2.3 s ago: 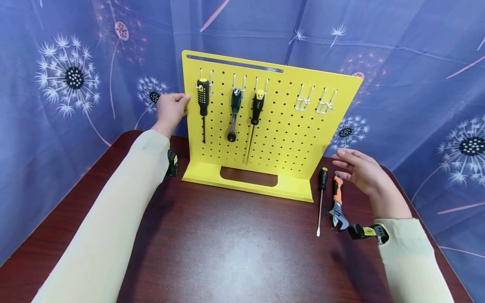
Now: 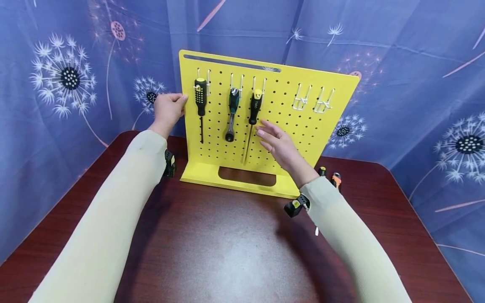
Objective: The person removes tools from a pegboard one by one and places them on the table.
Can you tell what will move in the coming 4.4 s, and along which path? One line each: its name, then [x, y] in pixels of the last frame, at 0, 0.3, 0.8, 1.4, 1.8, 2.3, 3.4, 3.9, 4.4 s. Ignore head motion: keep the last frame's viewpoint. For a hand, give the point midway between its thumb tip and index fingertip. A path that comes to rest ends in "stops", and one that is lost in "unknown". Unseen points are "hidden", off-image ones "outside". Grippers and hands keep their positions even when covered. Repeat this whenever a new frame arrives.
long black and yellow flathead screwdriver: [252, 124] [252, 124] [252, 124] [253, 125] [252, 128] [252, 129] [252, 135] stops
right hand: [264, 126] [259, 122] [257, 118] [256, 118] [255, 119] [253, 123] [254, 126] stops

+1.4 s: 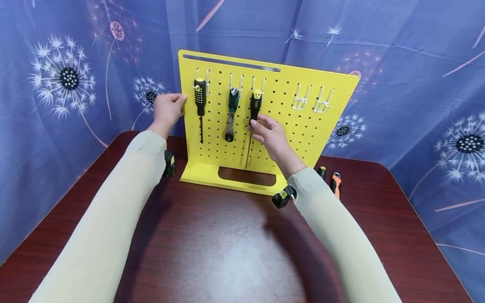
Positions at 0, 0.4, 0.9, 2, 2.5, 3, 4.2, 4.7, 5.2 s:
long black and yellow flathead screwdriver: [252, 125] [251, 127] [251, 129] [251, 135] [251, 135] [252, 136] [289, 166] [321, 171] [339, 176]
right hand: [255, 118] [255, 119] [253, 123] [254, 126] [254, 125] [254, 127] [293, 157] [324, 163] [344, 166]

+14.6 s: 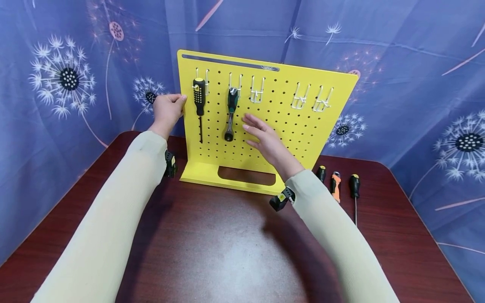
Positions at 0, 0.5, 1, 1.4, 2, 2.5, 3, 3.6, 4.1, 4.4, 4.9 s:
green-handled ratchet wrench: [231, 114] [231, 114] [230, 115] [228, 115] [231, 117] [230, 118] [230, 120] [229, 122] [229, 122] [228, 122] [228, 127]
right hand: [248, 119] [241, 117] [236, 114] [233, 114] [230, 118] [230, 120] [229, 123] [227, 126] [227, 126] [227, 126] [227, 131]

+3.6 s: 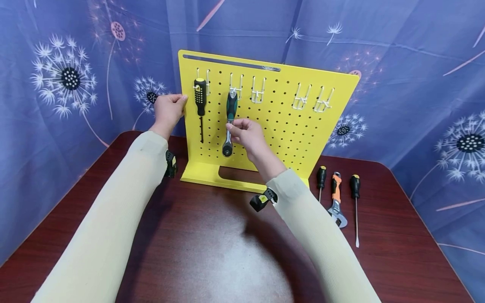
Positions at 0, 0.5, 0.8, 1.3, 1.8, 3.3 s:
green-handled ratchet wrench: [230, 122] [229, 122] [229, 122] [229, 127] [240, 138] [294, 183]
right hand: [228, 126] [228, 126] [227, 126] [228, 131] [239, 141] [294, 182]

